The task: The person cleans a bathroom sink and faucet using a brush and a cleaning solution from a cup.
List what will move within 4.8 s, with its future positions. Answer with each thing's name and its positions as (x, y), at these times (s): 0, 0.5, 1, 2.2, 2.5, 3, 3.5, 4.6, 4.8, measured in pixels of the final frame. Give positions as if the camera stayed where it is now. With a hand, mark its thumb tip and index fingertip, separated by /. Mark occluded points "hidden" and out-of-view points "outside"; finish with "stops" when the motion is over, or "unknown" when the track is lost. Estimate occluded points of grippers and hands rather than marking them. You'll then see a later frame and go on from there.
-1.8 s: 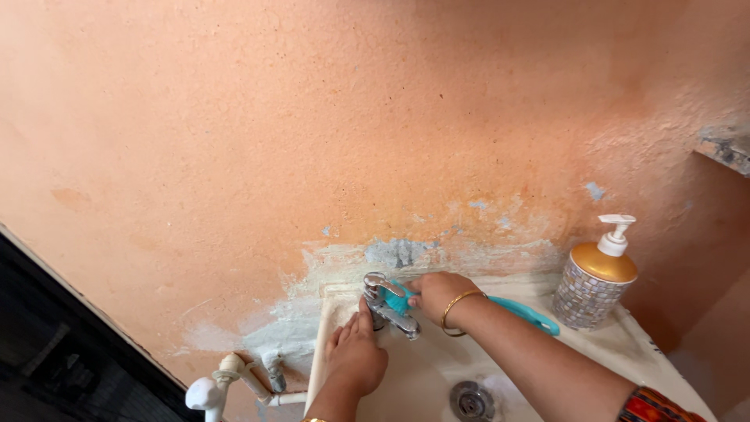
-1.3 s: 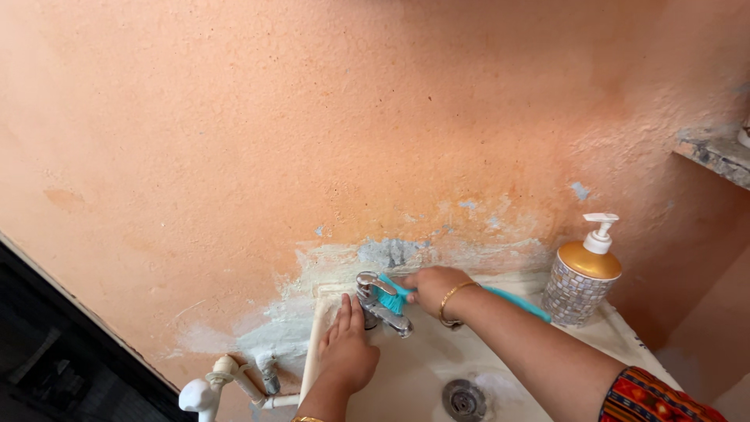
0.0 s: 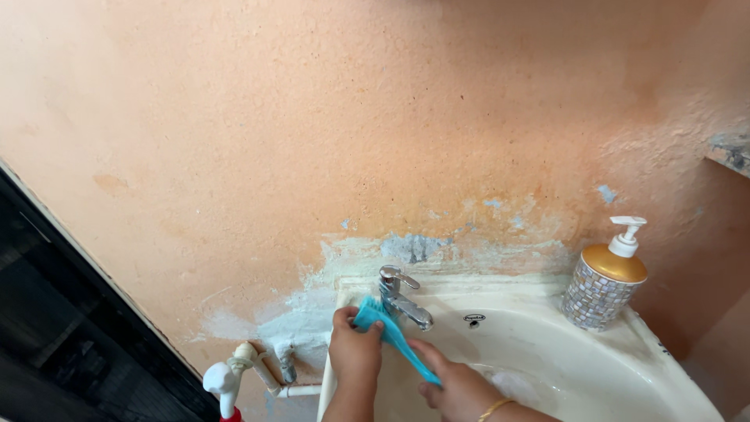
turquoise scrub brush: (420, 365) (416, 357) (418, 352) (404, 334) (422, 333) (425, 325) (427, 333) (435, 323) (436, 296)
left hand: (376, 323)/(353, 313) (365, 310)/(345, 295) (358, 313)/(365, 300) (361, 309)/(368, 294) (355, 311)/(362, 293) (353, 299)/(361, 284) (362, 313)/(368, 298) (363, 319)/(358, 299) (362, 320)/(358, 294)
right hand: (425, 392)/(414, 352) (426, 385)/(445, 378) (422, 367)/(444, 370) (411, 349)/(419, 348) (408, 341)/(417, 340) (413, 327)/(411, 322) (409, 334)/(407, 325) (396, 322)/(377, 298) (389, 314)/(380, 302)

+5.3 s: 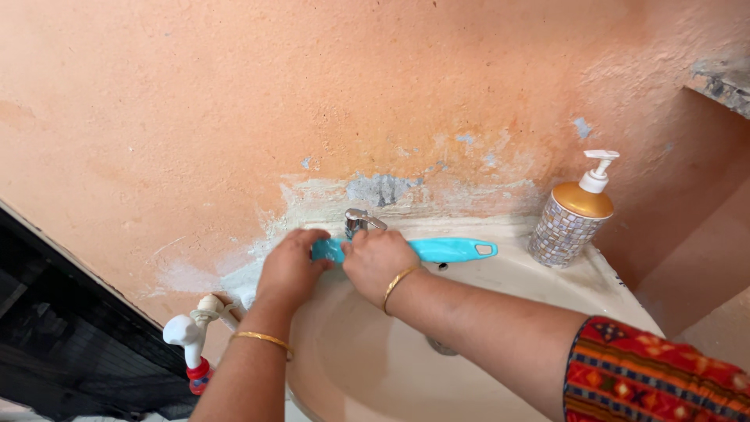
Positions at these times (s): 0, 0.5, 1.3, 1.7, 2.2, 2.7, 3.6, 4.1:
turquoise scrub brush: (408, 250) (408, 249) (412, 260) (413, 252) (416, 260) (419, 266) (416, 279) (374, 302)
left hand: (327, 265)/(324, 239) (327, 255)/(325, 228) (328, 259)/(331, 231) (334, 245)/(332, 220) (341, 258)/(338, 224) (338, 278)/(337, 251) (337, 267)/(336, 240) (302, 268)/(297, 271)
right hand: (350, 257)/(363, 255) (362, 255)/(352, 239) (367, 257)/(358, 245) (374, 250)/(354, 225) (377, 256)/(355, 233) (368, 265)/(358, 257) (373, 271)/(363, 253) (354, 278)/(362, 294)

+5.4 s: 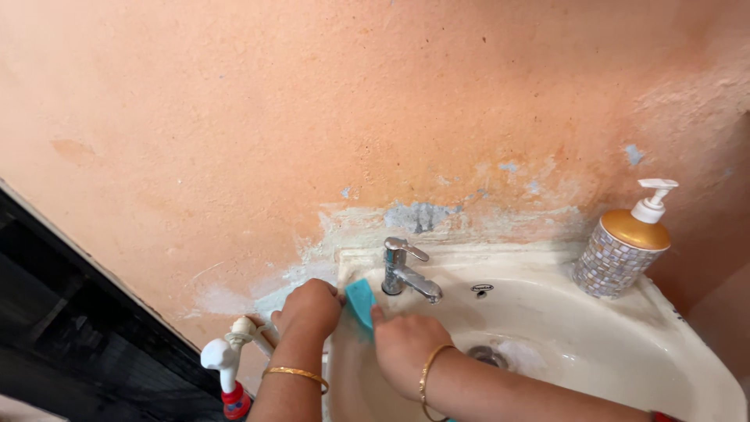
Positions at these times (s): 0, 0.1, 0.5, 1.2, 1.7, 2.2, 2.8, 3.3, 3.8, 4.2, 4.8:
turquoise scrub brush: (387, 346) (385, 340) (403, 349) (422, 338) (524, 295) (525, 284) (528, 338) (622, 387) (633, 374) (619, 372) (622, 400)
left hand: (340, 299)/(336, 297) (337, 299)/(338, 300) (339, 301)/(331, 300) (347, 295)/(337, 294) (396, 275)/(380, 228) (412, 257)/(393, 249) (416, 264)/(393, 257) stops
right hand: (392, 338)/(383, 305) (378, 322)/(374, 296) (395, 351)/(384, 305) (429, 345)/(401, 300) (511, 290)/(505, 260) (499, 276)/(501, 273) (498, 336)/(489, 323) (557, 394)/(564, 384) (555, 367)/(567, 361) (541, 388)/(551, 381) outside

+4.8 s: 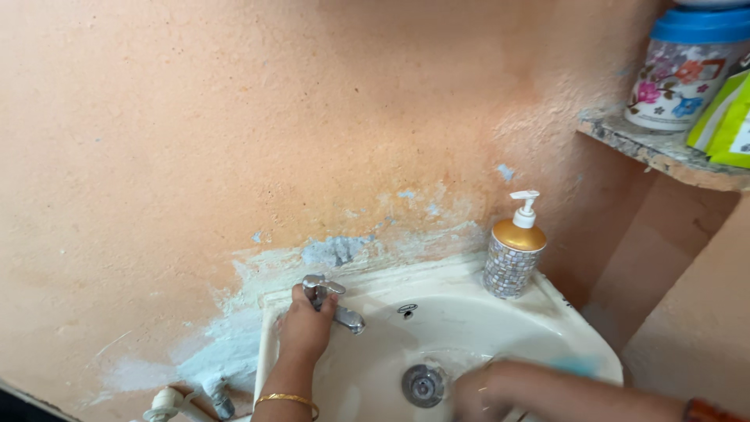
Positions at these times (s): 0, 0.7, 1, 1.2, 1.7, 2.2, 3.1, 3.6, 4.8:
turquoise scrub brush: (533, 384) (586, 306) (589, 318) (560, 326) (467, 351) (367, 377) (420, 363) (489, 379) (522, 400)
left hand: (335, 295)/(313, 293) (335, 297)/(314, 298) (334, 298)/(313, 297) (332, 297)/(312, 298) (258, 332)/(255, 321) (250, 381)/(256, 378) (252, 385)/(256, 390) outside (443, 365)/(441, 365)
right hand: outside/(498, 418) (556, 379)/(557, 363) (560, 389)/(565, 369) outside outside (303, 403)/(300, 384) (347, 416)/(357, 408) outside (483, 401)/(506, 398)

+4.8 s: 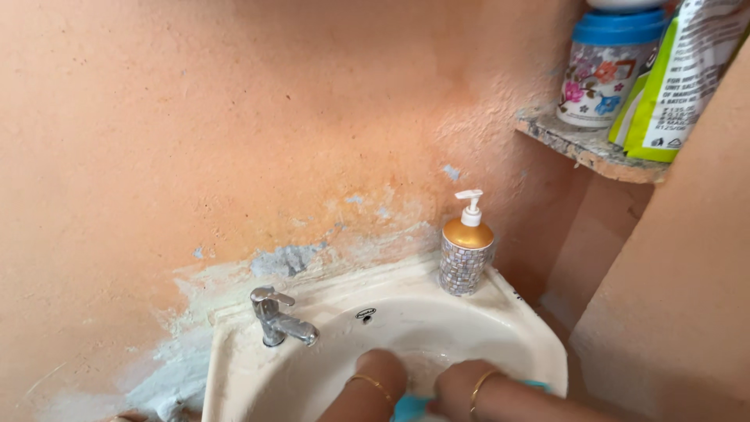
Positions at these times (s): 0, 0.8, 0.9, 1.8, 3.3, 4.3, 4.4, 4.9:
turquoise scrub brush: (471, 399) (425, 333) (430, 325) (416, 319) (419, 305) (352, 287) (351, 279) (355, 265)
left hand: (398, 373)/(398, 373) (362, 357)/(357, 322) (366, 342)/(363, 310) (360, 318)/(347, 293) (366, 312)/(351, 286) (273, 288)/(248, 293) (264, 290)/(251, 298) (263, 290)/(255, 295)
right hand: (434, 404)/(457, 398) (407, 345)/(425, 344) (410, 332)/(426, 332) (406, 325)/(434, 327) (404, 307)/(433, 316) (334, 297)/(370, 298) (344, 283)/(385, 282) (349, 265)/(380, 252)

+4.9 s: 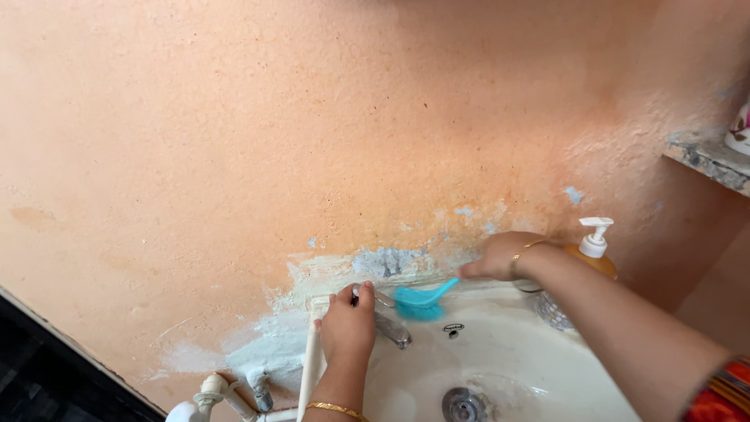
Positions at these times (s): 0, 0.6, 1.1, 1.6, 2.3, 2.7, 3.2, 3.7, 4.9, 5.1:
turquoise scrub brush: (459, 279) (419, 282) (437, 279) (432, 283) (439, 288) (440, 293) (443, 301) (449, 311) (462, 276) (450, 271)
left hand: (367, 284)/(356, 286) (363, 281)/(356, 288) (361, 284)/(355, 294) (359, 282)/(349, 285) (357, 285)/(356, 288) (359, 283)/(357, 296) (359, 281)/(356, 291) (387, 288)/(392, 276) (424, 303)/(415, 292) (426, 302)/(416, 290)
right hand: (455, 278)/(487, 270) (409, 283)/(450, 280) (431, 278)/(470, 268) (419, 282)/(455, 271) (432, 290)/(475, 277) (432, 292)/(473, 290) (414, 308)/(453, 302) (415, 322)/(455, 319) (546, 246)/(536, 260) (525, 238)/(517, 260)

